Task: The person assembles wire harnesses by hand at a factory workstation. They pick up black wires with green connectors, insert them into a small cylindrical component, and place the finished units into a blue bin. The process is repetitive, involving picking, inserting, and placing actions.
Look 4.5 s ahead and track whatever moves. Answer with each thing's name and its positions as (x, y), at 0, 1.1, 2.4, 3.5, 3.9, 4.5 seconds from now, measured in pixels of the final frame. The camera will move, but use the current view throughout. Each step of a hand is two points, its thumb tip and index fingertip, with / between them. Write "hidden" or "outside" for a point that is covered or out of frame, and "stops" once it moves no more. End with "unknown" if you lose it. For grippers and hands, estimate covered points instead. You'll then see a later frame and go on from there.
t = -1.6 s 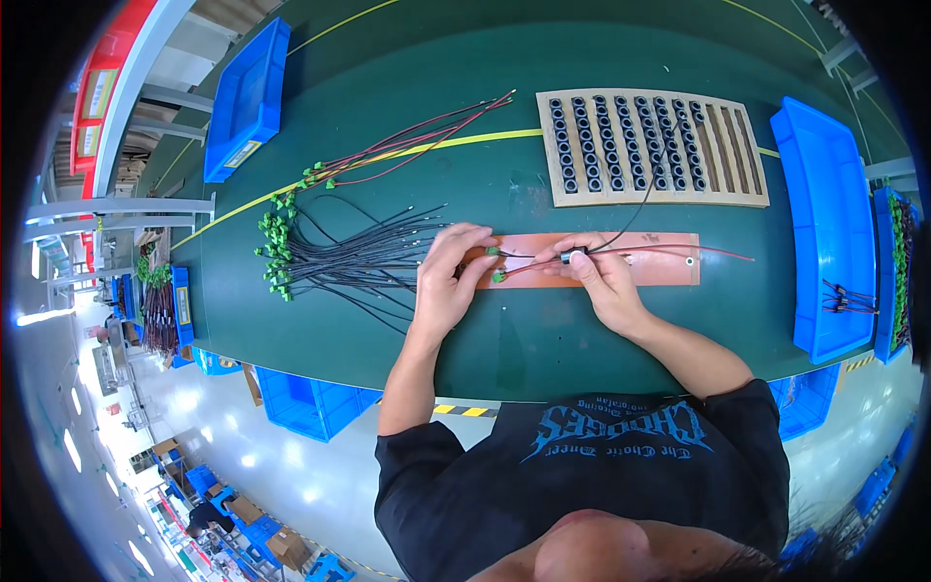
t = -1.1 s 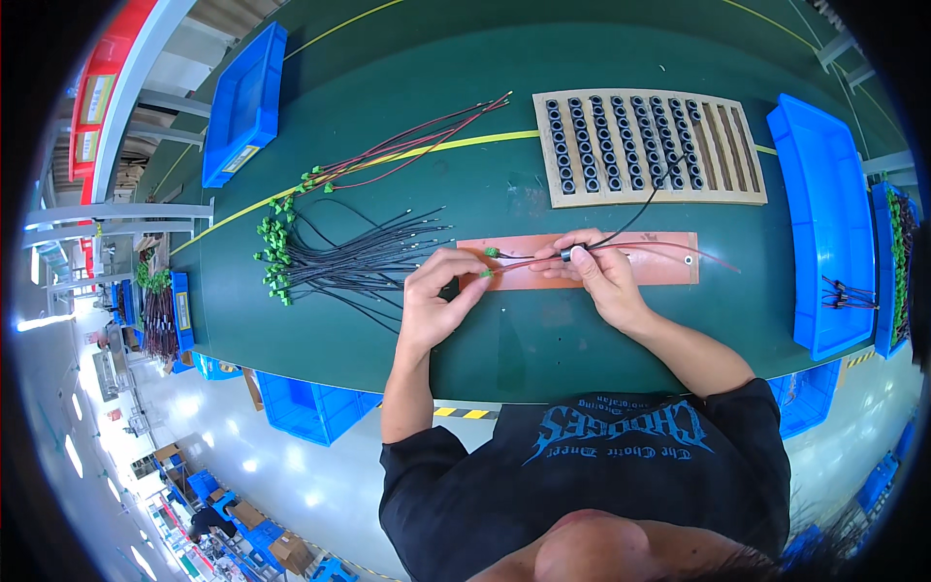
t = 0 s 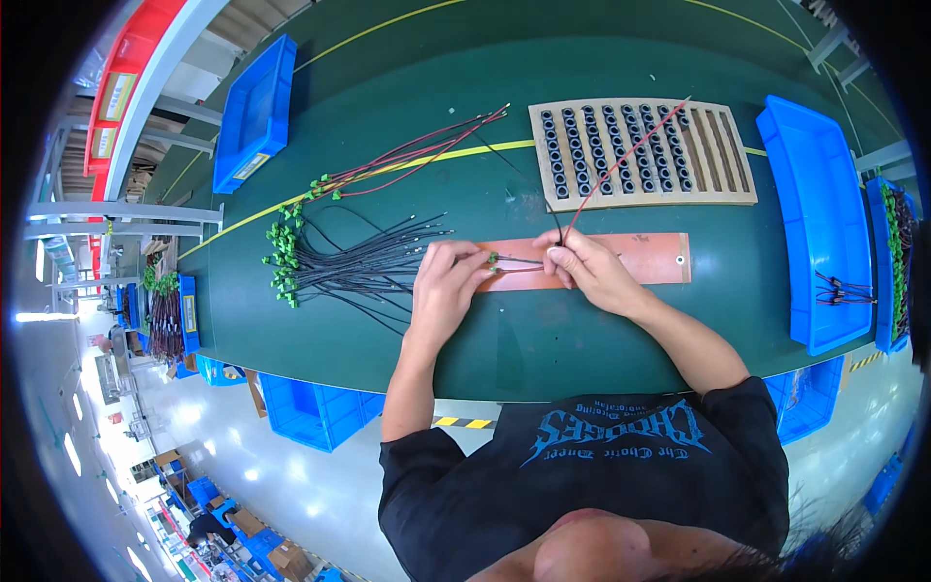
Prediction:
red and black wire harness with cylindrical core and green connectors: (557, 255) (545, 250) (598, 233) (608, 241) stops
left hand: (487, 279)/(489, 256) (547, 202)/(548, 188) (577, 234)/(575, 222) (590, 263)/(593, 260) (584, 254)/(584, 251) (599, 265)/(591, 259)
right hand: (552, 251)/(538, 244) (547, 273)/(543, 262) (612, 232)/(612, 223) (619, 232)/(631, 228) (620, 229)/(628, 225) (614, 242)/(620, 224)

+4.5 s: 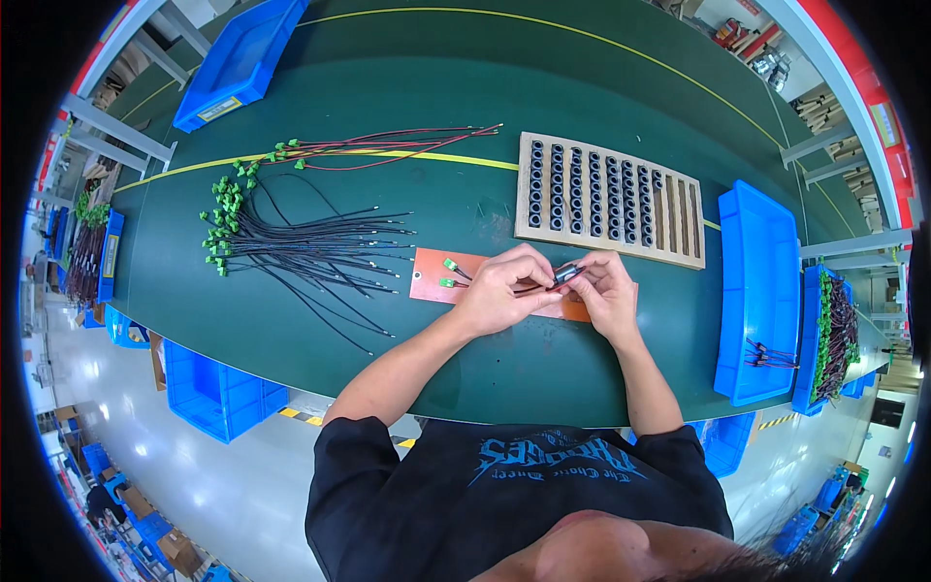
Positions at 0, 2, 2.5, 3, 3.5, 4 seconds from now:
red and black wire harness with cylindrical core and green connectors: (564, 274) (577, 287) (571, 291) (550, 296) stops
left hand: (554, 297)/(547, 289) (566, 288)/(574, 287) (570, 293)/(574, 296) (561, 286)/(569, 273) (542, 307)/(546, 282) (534, 303)/(536, 293)
right hand: (569, 278)/(579, 263) (594, 279)/(586, 277) (590, 283)/(582, 289) (590, 280)/(590, 291) (591, 292)/(601, 300) (595, 287)/(605, 298)

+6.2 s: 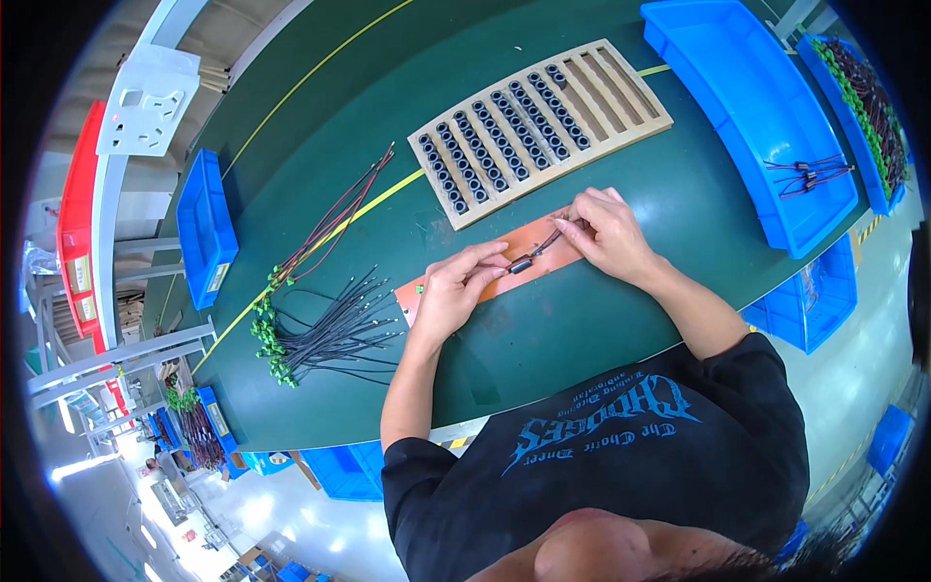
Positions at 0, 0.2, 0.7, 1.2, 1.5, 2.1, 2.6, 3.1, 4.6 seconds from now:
left hand: (497, 270)/(503, 246) (502, 272)/(509, 247) (503, 275)/(510, 247) (508, 275)/(515, 259) (519, 279)/(529, 261) (523, 272)/(525, 260) (529, 265)/(519, 257) stops
right hand: (561, 224)/(579, 227) (563, 224)/(580, 227) (563, 224)/(581, 227) (560, 226)/(577, 227) (558, 228)/(575, 228) (559, 226)/(577, 228) (565, 224)/(582, 228) (580, 214)/(598, 221) (584, 214)/(601, 221)

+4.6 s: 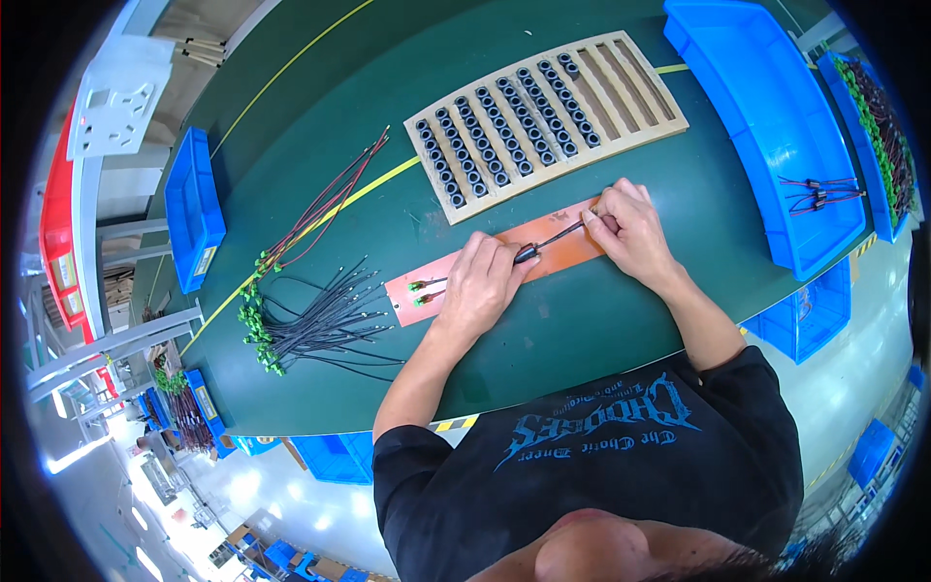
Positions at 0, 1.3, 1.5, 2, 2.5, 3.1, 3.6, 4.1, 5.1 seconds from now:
red and black wire harness with cylindrical core and green connectors: (525, 253) (524, 256) (523, 253) (487, 246) (523, 245) (520, 243) (489, 223) (523, 243) (498, 230)
left hand: (527, 262)/(518, 250) (579, 227)/(575, 235) (545, 227)/(544, 222) (488, 255)/(506, 223) (521, 248)/(537, 220) (493, 222)/(534, 215) (475, 206)/(515, 202) (510, 239)/(541, 209) (478, 221)/(513, 204)
right hand: (589, 213)/(607, 222) (592, 214)/(610, 222) (594, 211)/(609, 219) (552, 135)/(550, 148) (502, 108)/(508, 125) (516, 89)/(472, 93) (502, 116)/(487, 144) (478, 135)/(453, 134) (472, 123)/(450, 136)

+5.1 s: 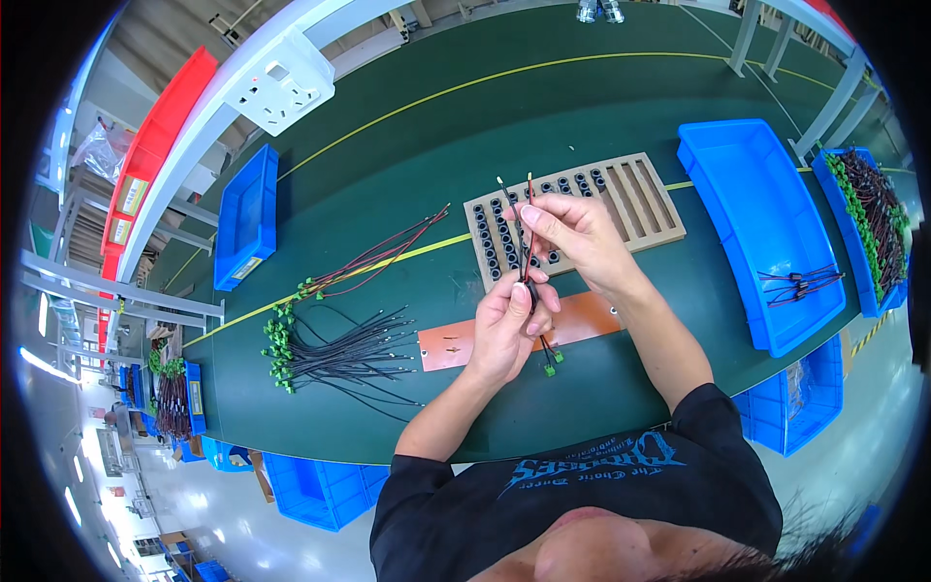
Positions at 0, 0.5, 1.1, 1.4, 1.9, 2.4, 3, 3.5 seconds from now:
red and black wire harness with cylindrical core and green connectors: (528, 292) (534, 295) (550, 298) (545, 298) (548, 308) (545, 316) (534, 316) (533, 297)
left hand: (515, 284)/(541, 278) (519, 282)/(549, 281) (543, 296)/(572, 281) (523, 290)/(557, 280) (528, 290)/(560, 303) (529, 302)/(562, 316) (529, 315)/(555, 298) (524, 308)/(554, 294)
right hand: (526, 210)/(507, 218) (531, 210)/(516, 234) (535, 202)/(517, 209) (539, 193)/(521, 203) (551, 198)/(546, 240) (542, 206)/(539, 241) (516, 229)/(498, 232) (530, 201)/(516, 217)

